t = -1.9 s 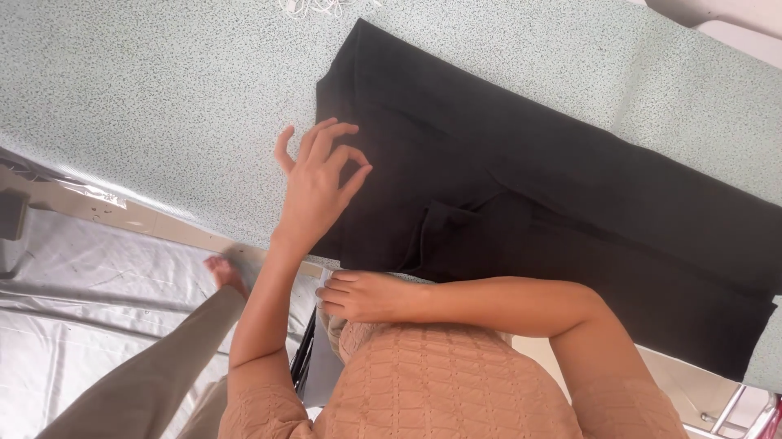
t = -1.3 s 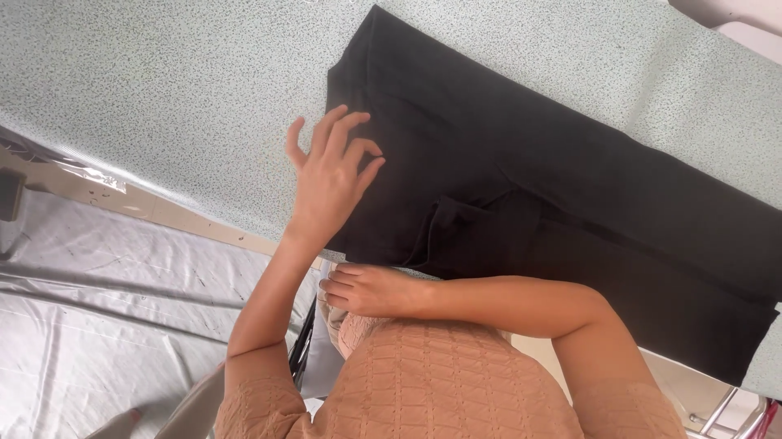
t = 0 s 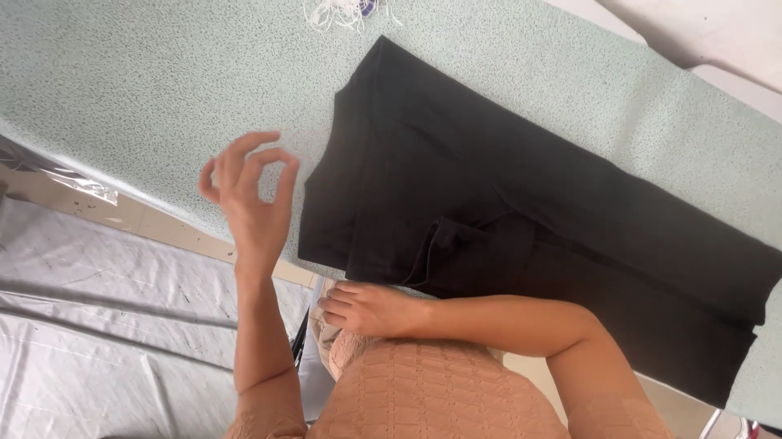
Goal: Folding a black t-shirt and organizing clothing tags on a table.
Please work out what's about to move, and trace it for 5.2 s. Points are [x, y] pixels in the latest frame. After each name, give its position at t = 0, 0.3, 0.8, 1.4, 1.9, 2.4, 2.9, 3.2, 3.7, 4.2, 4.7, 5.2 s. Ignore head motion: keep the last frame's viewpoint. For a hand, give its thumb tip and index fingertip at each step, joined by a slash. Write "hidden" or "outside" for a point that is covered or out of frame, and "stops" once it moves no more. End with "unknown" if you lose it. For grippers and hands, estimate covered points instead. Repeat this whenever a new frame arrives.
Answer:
left hand: [296, 160]/[293, 161] [373, 187]/[362, 182] [379, 173]/[370, 176] [387, 180]/[373, 175] [381, 177]/[372, 180] [306, 255]/[304, 258] [163, 298]/[164, 257] outside [3, 343]/[15, 321] [37, 267]/[41, 250] [54, 319]/[45, 326] [60, 320]/[55, 323]
right hand: [330, 318]/[333, 313] [329, 316]/[328, 316] [332, 313]/[328, 314] [333, 313]/[331, 313] [335, 315]/[332, 316] [345, 316]/[332, 315] [347, 314]/[327, 316] [343, 320]/[327, 322] [343, 318]/[326, 314] [339, 315]/[321, 314] [343, 310]/[323, 316] [348, 306]/[325, 312]

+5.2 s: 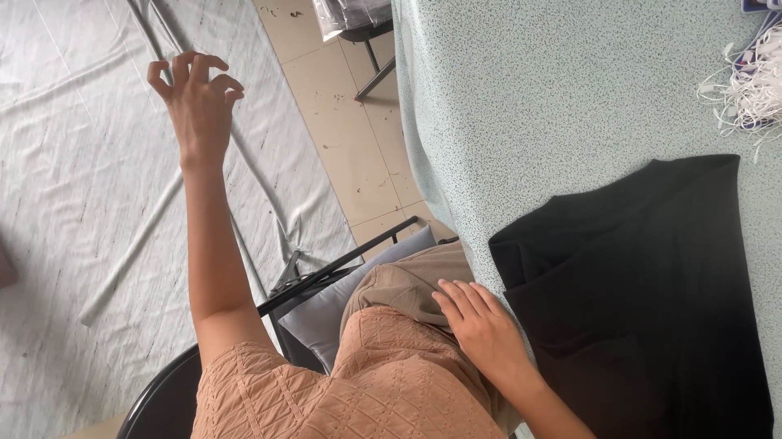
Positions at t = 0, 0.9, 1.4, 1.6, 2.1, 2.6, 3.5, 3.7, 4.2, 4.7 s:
black t-shirt: [635, 299] [635, 299] [635, 299] [635, 299] [635, 299] [635, 299] [635, 299] [635, 299] [730, 423] [669, 410]
left hand: [236, 90]/[235, 89] [271, 95]/[292, 94] [288, 113]/[313, 101] [262, 92]/[262, 66] [315, 112]/[325, 95] [317, 110]/[305, 70] [668, 262]/[672, 264] [746, 327]/[715, 331] [772, 286]/[685, 301] [676, 242]/[644, 230]
right hand: [459, 307]/[436, 293] [454, 306]/[435, 294] [454, 306]/[435, 294] [457, 306]/[436, 293] [460, 305]/[438, 291] [461, 310]/[441, 289] [601, 371]/[659, 345] [581, 379]/[592, 364] [625, 419]/[613, 401] [720, 366]/[763, 375]

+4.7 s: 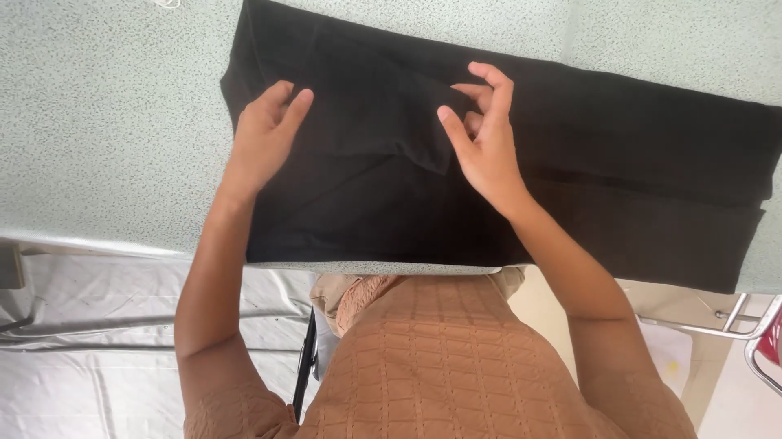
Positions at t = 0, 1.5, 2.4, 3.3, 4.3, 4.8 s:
black t-shirt: [489, 159] [453, 164] [453, 164] [465, 154] [400, 141] [395, 138]
left hand: [307, 91]/[279, 120] [333, 131]/[318, 81] unknown
right hand: [444, 110]/[473, 72] [641, 179]/[641, 173] [778, 247]/[780, 243] outside/[772, 218] [317, 213]/[330, 108] [255, 174]/[256, 87]

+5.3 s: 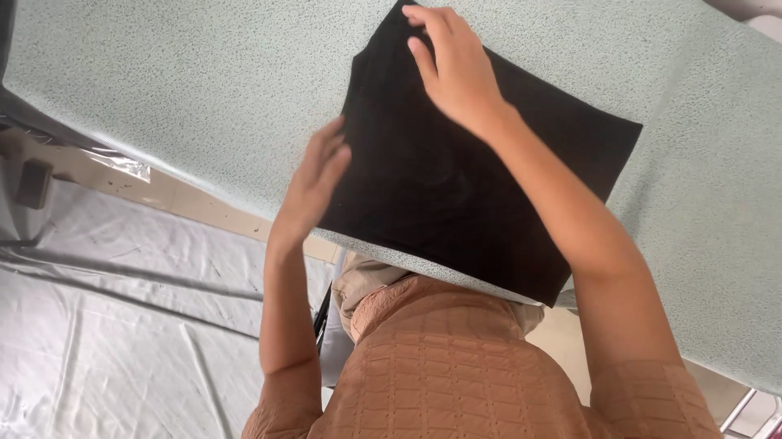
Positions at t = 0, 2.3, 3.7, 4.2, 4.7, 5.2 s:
black t-shirt: [464, 165] [698, 201] [536, 130] [540, 129] [529, 166] [517, 167]
left hand: [345, 147]/[342, 117] [608, 33]/[627, 64] [491, 193]/[499, 125] [546, 137]/[558, 76] [493, 168]/[540, 127] [451, 243]/[460, 220]
right hand: [412, 45]/[406, 18] [642, 321]/[661, 302] [616, 266]/[635, 261] [615, 261]/[625, 248] [573, 275]/[567, 282] [521, 263]/[520, 259]

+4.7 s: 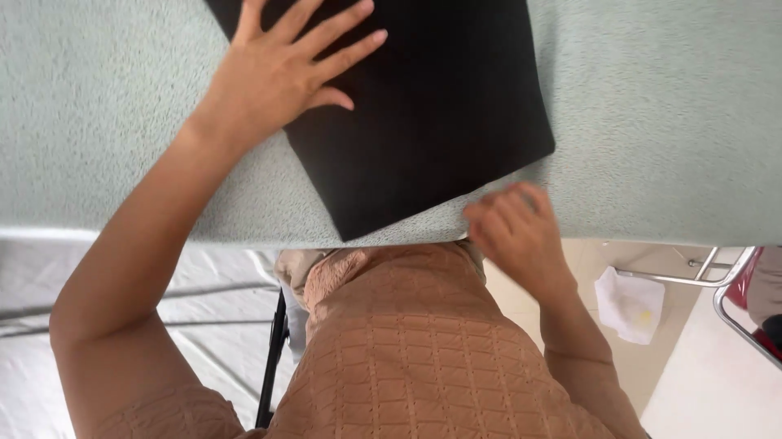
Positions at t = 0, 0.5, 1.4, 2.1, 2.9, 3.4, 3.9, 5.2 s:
black t-shirt: [397, 85] [378, 90] stops
left hand: [351, 102]/[382, 30] [339, 207]/[330, 182] [340, 182]/[346, 164] [120, 208]/[61, 211] [10, 299]/[28, 285] [30, 300]/[50, 286] [75, 283]/[54, 295] [114, 290]/[81, 281]
right hand: [482, 205]/[475, 216] [426, 206]/[420, 203] [424, 190]/[418, 192] [386, 214]/[383, 222] [296, 257]/[285, 261] [298, 253]/[289, 255] [297, 255]/[287, 257] [302, 248]/[291, 251]

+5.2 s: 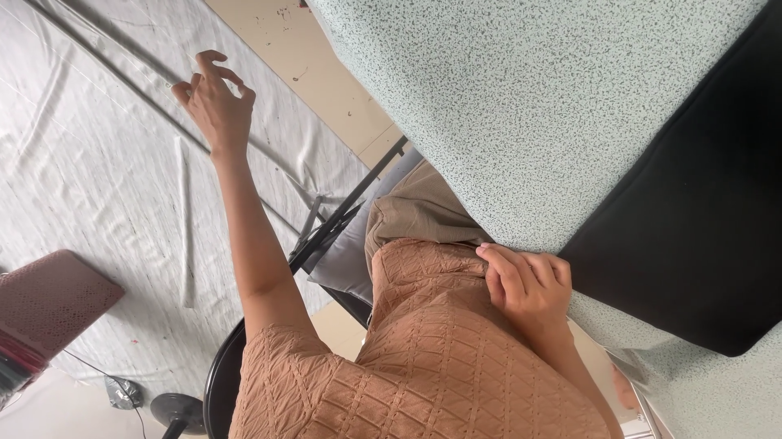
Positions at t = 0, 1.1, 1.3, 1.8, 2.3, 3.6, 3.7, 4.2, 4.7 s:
black t-shirt: [696, 207] [696, 207] [696, 207] [696, 207] [696, 207] [696, 207] [696, 207] [696, 207] [772, 147]
left hand: [233, 93]/[223, 62] [197, 78]/[173, 58] [210, 76]/[186, 61] [218, 79]/[194, 63] [279, 114]/[273, 106] [410, 136]/[388, 134] [557, 197]/[551, 174] outside outside
right hand: [497, 254]/[483, 247] [496, 254]/[482, 248] [494, 254]/[482, 249] [493, 256]/[483, 248] [495, 252]/[480, 246] [521, 333]/[515, 328] [551, 347]/[547, 331] [699, 316]/[717, 311] [769, 348]/outside

